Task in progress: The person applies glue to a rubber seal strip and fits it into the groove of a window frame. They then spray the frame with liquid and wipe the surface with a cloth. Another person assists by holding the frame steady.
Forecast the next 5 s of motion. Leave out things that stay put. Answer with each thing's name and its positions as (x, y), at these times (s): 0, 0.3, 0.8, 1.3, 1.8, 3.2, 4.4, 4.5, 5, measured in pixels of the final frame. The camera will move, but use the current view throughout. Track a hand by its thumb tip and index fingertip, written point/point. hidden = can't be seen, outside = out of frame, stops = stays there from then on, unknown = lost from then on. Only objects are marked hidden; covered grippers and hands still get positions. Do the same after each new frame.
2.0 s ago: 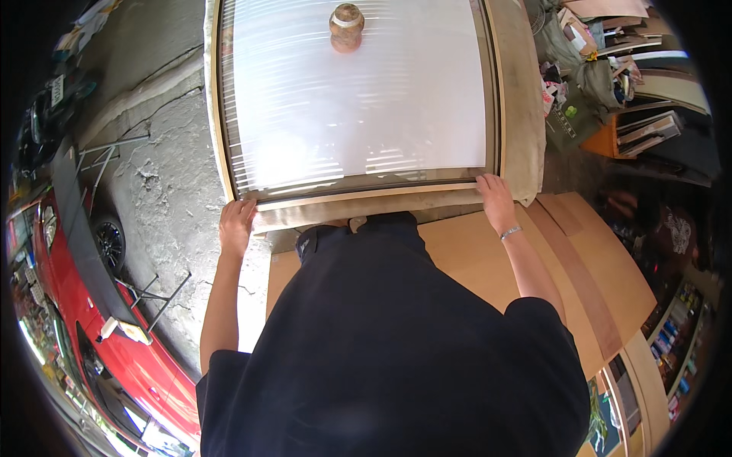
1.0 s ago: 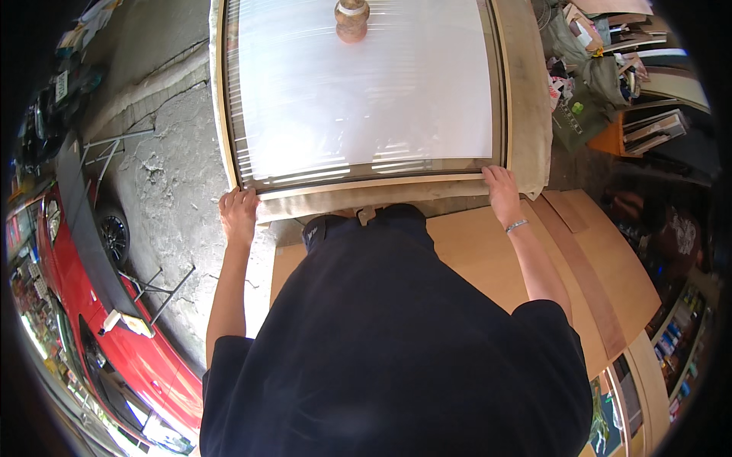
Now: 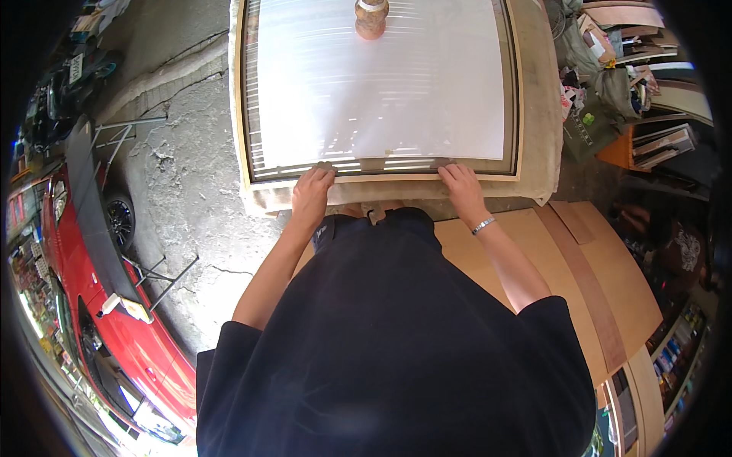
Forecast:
long black strip with a shiny side: (383, 173) (386, 172) (387, 172) (385, 172) (379, 172) (301, 156) (108, 250) (109, 243) (101, 217)
left hand: (329, 184)/(332, 180) (367, 183)/(372, 173) (338, 185)/(342, 172) (284, 187)/(284, 177) (285, 186)/(284, 173) (265, 231)/(274, 225) (231, 282)/(239, 279) (226, 283)/(234, 280) (175, 259)/(184, 257)
right hand: (450, 183)/(443, 171) (426, 181)/(421, 170) (440, 183)/(434, 170) (486, 180)/(484, 172) (488, 174)/(486, 170) (455, 176)/(448, 174) (134, 242)/(136, 244) (128, 234)/(130, 236) (109, 210)/(110, 214)

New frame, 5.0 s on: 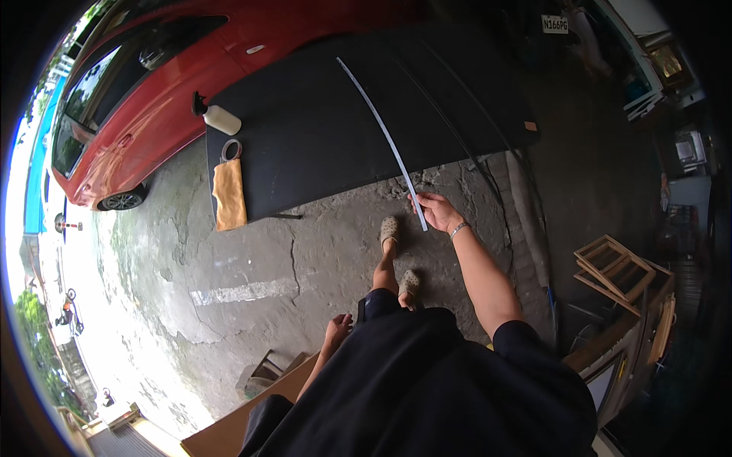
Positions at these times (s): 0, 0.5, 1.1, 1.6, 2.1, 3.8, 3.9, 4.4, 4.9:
orange glue squeeze bottle: (532, 454) (532, 454) (532, 454) (532, 454) (532, 454) (571, 435) (576, 432) (607, 432) (647, 415)
long black strip with a shiny side: (389, 138) (384, 126) (380, 122) hidden hidden hidden hidden hidden hidden
long black rubber seal strip: hidden hidden (635, 342) (635, 342) (635, 342) (617, 393) (612, 399) (610, 419) (607, 424)
left hand: (349, 315)/(350, 319) (337, 232)/(338, 239) (404, 225)/(396, 228) (534, 255)/(528, 250) (637, 326)/(639, 324) (620, 381)/(613, 385) (618, 383)/(610, 388) (627, 402)/(621, 406) (635, 404)/(624, 408)
right hand: (418, 198)/(411, 198) (445, 178)/(427, 187) (457, 326)/(449, 334) (556, 372)/(547, 369) (513, 453)/(516, 442) (558, 440)/(560, 434) (564, 438)/(565, 430) (594, 439)/(591, 434) (637, 421)/(626, 426)

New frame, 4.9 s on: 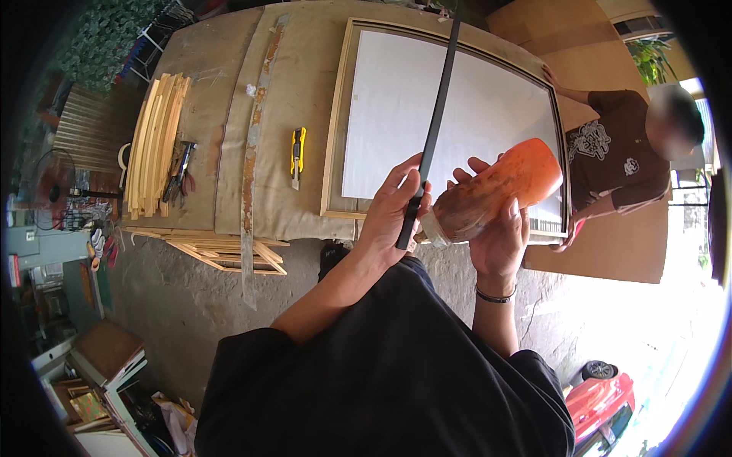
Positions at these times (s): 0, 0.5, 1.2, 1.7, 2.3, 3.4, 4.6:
orange glue squeeze bottle: (494, 192) (465, 208) (467, 192) (496, 164) (566, 131) (683, 127) hidden
long black rubber seal strip: (438, 112) (441, 118) (444, 114) (459, 115) (488, 120) (527, 124) (525, 123)
left hand: (413, 167)/(422, 158) (408, 170)/(423, 164) (402, 170)/(420, 159) (402, 179)/(423, 166) (403, 198)/(430, 179) (368, 236)/(403, 216) (336, 239)/(369, 226)
right hand: (514, 199)/(496, 159) (490, 227)/(484, 169) (486, 216)/(492, 155) (512, 189)/(527, 126) (588, 160)/(596, 104) (695, 143)/(695, 115) unknown

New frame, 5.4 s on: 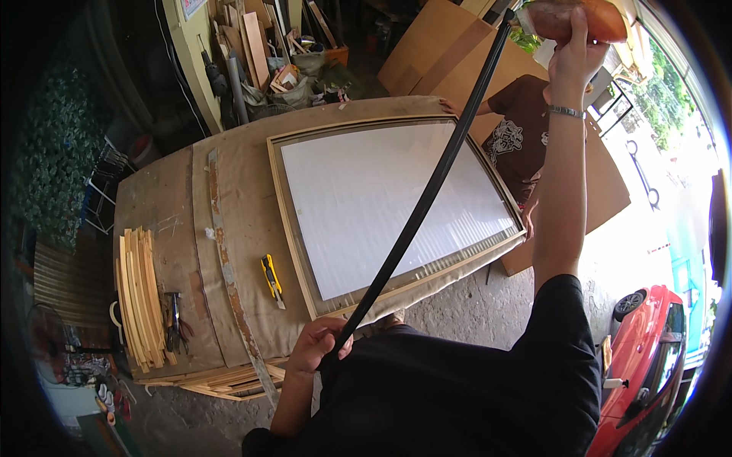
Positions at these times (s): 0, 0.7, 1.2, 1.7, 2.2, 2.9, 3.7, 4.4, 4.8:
orange glue squeeze bottle: (570, 21) outside (285, 172) (197, 248) (189, 276) (183, 270) stops
long black rubber seal strip: (435, 185) (283, 241) (165, 405) (183, 433) (126, 344) (304, 185) (315, 199) (307, 227) (304, 227)
left hand: (326, 341)/(347, 324) (270, 357)/(281, 343) (259, 434)/(257, 427) (290, 454)/(274, 449) (200, 418)/(195, 404) (290, 286)/(303, 274) (283, 274)/(290, 271) (255, 284)/(264, 279) (253, 284)/(262, 280)
right hand: (582, 13)/(589, 10) outside (276, 182)/(276, 181) (203, 259)/(200, 256) (190, 308)/(186, 304) (307, 214)/(300, 203) (320, 214)/(317, 209) (315, 238)/(311, 232) (309, 237)/(309, 231)

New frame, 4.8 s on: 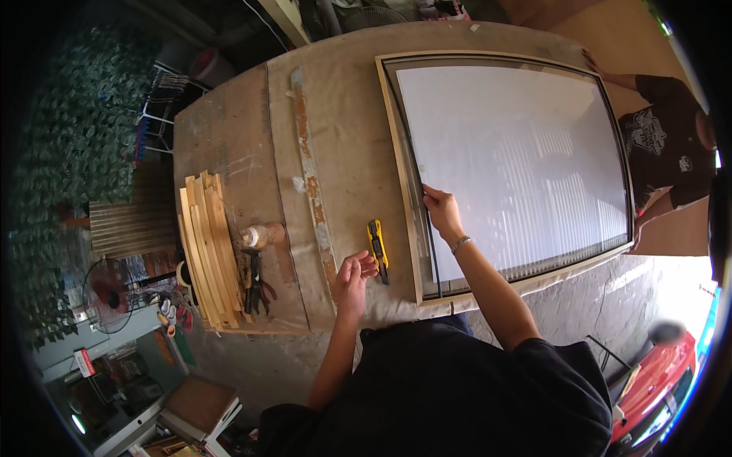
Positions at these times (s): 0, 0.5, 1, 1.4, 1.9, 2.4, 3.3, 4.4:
long black rubber seal strip: (420, 181) (413, 181) (409, 184) (408, 183) (406, 176) (400, 177) (400, 173) (402, 171)
left hand: (354, 261)/(366, 253) (354, 260)/(365, 252) (385, 263)/(384, 254) (412, 276)/(426, 263) (400, 210)/(417, 202) (374, 82)/(386, 79) (373, 74)/(383, 73) (392, 109)/(389, 112)
right hand: (426, 197)/(425, 186) (420, 196)/(417, 184) (414, 197)/(410, 185) (406, 194)/(409, 192) (415, 287)/(425, 277) (416, 290)/(420, 287) (419, 295)/(423, 292) (412, 263)/(419, 259)

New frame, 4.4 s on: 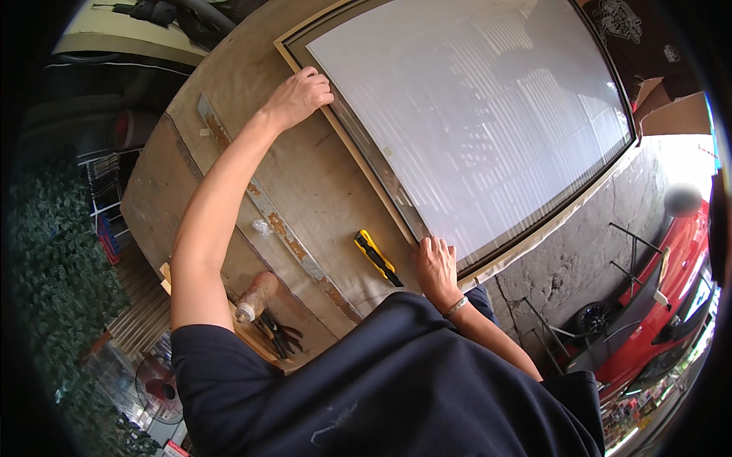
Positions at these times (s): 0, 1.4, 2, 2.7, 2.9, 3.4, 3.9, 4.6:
left hand: (322, 95)/(320, 100) (283, 63)/(292, 50) (333, 123)/(345, 116) (300, 84)/(312, 75) (355, 169)/(366, 155) (413, 245)/(420, 234) (414, 241)/(419, 229) (417, 237)/(415, 235)
right hand: (418, 254)/(423, 247) (401, 228)/(400, 212) (398, 225)/(399, 216) (395, 225)/(397, 219) (414, 250)/(416, 245) (438, 278)/(440, 273) (437, 280)/(442, 274) (441, 272)/(445, 265)

